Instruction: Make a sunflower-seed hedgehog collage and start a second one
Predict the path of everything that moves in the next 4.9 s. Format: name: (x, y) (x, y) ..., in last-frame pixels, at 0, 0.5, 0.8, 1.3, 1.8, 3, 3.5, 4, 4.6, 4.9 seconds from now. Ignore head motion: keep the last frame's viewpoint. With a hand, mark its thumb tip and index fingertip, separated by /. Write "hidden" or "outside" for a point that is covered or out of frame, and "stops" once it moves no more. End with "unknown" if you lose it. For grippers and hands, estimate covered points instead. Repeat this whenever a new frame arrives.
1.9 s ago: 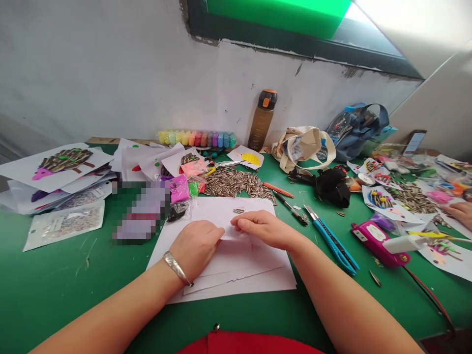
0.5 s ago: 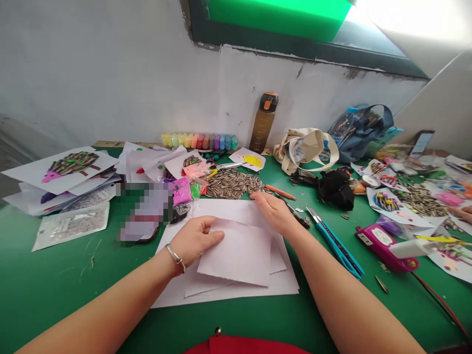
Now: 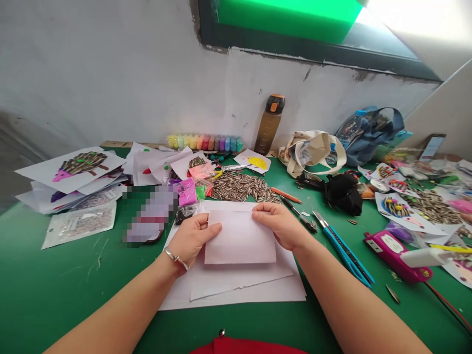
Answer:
black pen: (299, 215) (299, 215) (299, 215) (299, 215) (299, 215) (269, 214) (271, 215) (270, 215) (267, 220) (262, 224)
left hand: (227, 225)/(224, 222) (223, 220)/(210, 238) (219, 228)/(224, 216) (236, 253)/(243, 239) (235, 253)/(242, 241) (230, 249)/(233, 236) (225, 249)/(227, 231) (225, 250)/(227, 230) unknown
right hand: (252, 214)/(252, 215) (254, 205)/(262, 217) (250, 208)/(256, 220) (274, 198)/(270, 202) (300, 196)/(294, 197) (258, 203)/(245, 208) (251, 211)/(249, 213) (248, 213)/(249, 218) (248, 220)/(248, 221) (245, 223)/(247, 229)

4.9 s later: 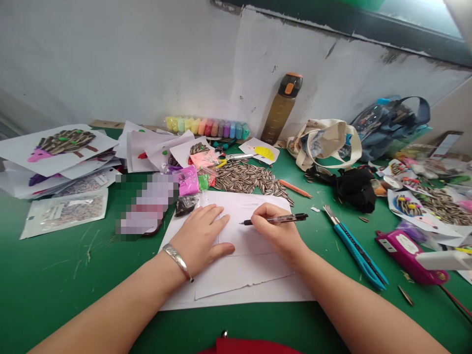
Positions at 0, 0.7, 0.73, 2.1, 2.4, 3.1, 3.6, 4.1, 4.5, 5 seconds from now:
black pen: (275, 219) (270, 218) (270, 218) (268, 220) (267, 220) (266, 220) (268, 217) (276, 212) (284, 207) (292, 204)
right hand: (254, 217)/(255, 224) (250, 218)/(250, 223) (250, 218)/(250, 224) (247, 221)/(246, 225) (247, 221)/(246, 225) (247, 220)/(245, 224) (249, 215)/(249, 221) (258, 210)/(257, 218) (267, 206)/(268, 214) (275, 204)/(278, 212)

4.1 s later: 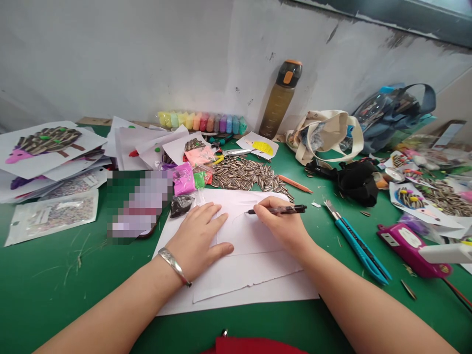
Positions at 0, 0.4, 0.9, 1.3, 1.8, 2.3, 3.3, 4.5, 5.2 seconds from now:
black pen: (276, 210) (284, 205) (292, 201) (297, 199) (296, 202) (297, 203) (280, 229) (274, 231) (290, 218)
right hand: (256, 208)/(257, 216) (266, 203)/(268, 212) (275, 201)/(278, 209) (281, 204)/(284, 210) (283, 210)/(285, 215) (275, 196)/(273, 207) (254, 230)/(254, 231) (254, 233)/(252, 236) (273, 225)/(274, 229)

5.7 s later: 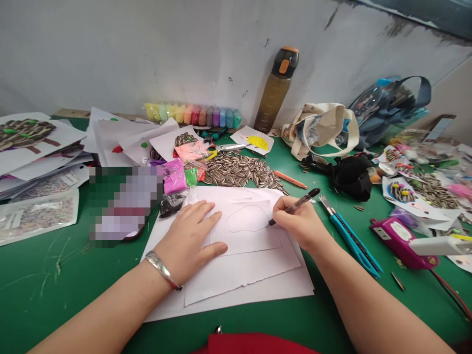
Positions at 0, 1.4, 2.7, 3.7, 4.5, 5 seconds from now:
black pen: (294, 207) (297, 201) (300, 200) (299, 202) (298, 202) (300, 211)
right hand: (277, 217)/(278, 220) (282, 210)/(282, 213) (281, 206)/(284, 210) (283, 208)/(284, 211) (282, 209)/(284, 214) (271, 208)/(269, 204)

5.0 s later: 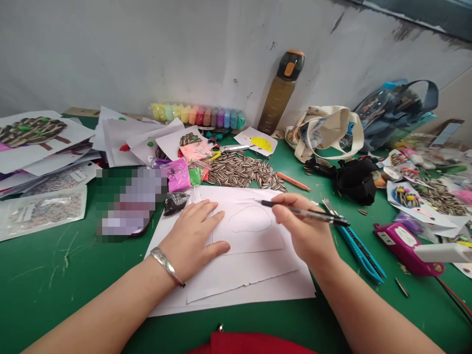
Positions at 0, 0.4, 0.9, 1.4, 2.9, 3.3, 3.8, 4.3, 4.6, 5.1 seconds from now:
black pen: (303, 212) (269, 233) (268, 234) (265, 234) (261, 239) (264, 234) (264, 234) (262, 238) stops
right hand: (275, 209)/(273, 205) (248, 231)/(242, 226) (250, 232)/(245, 232) (247, 231)/(240, 229) (243, 236)/(237, 233) (246, 232)/(240, 229) (245, 232)/(239, 230) (244, 236)/(237, 232) (244, 234)/(237, 230) (245, 237)/(239, 236)

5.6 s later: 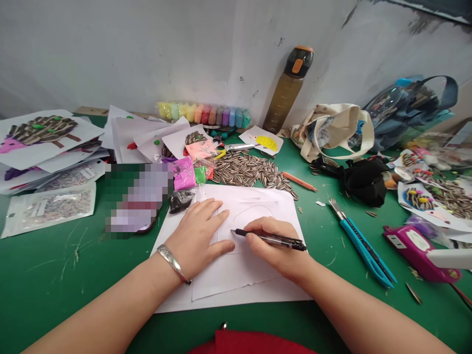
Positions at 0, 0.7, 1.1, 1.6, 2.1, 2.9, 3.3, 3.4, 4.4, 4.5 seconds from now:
black pen: (268, 239) (273, 238) (274, 237) (279, 235) (322, 212) (290, 226) stops
right hand: (250, 236)/(243, 235) (255, 235)/(249, 235) (256, 234)/(250, 235) (260, 232)/(255, 234) (293, 206)/(287, 206) (272, 225)/(268, 231) (271, 226)/(267, 232) (271, 226)/(267, 232) (272, 228)/(269, 234) (273, 230)/(270, 236)

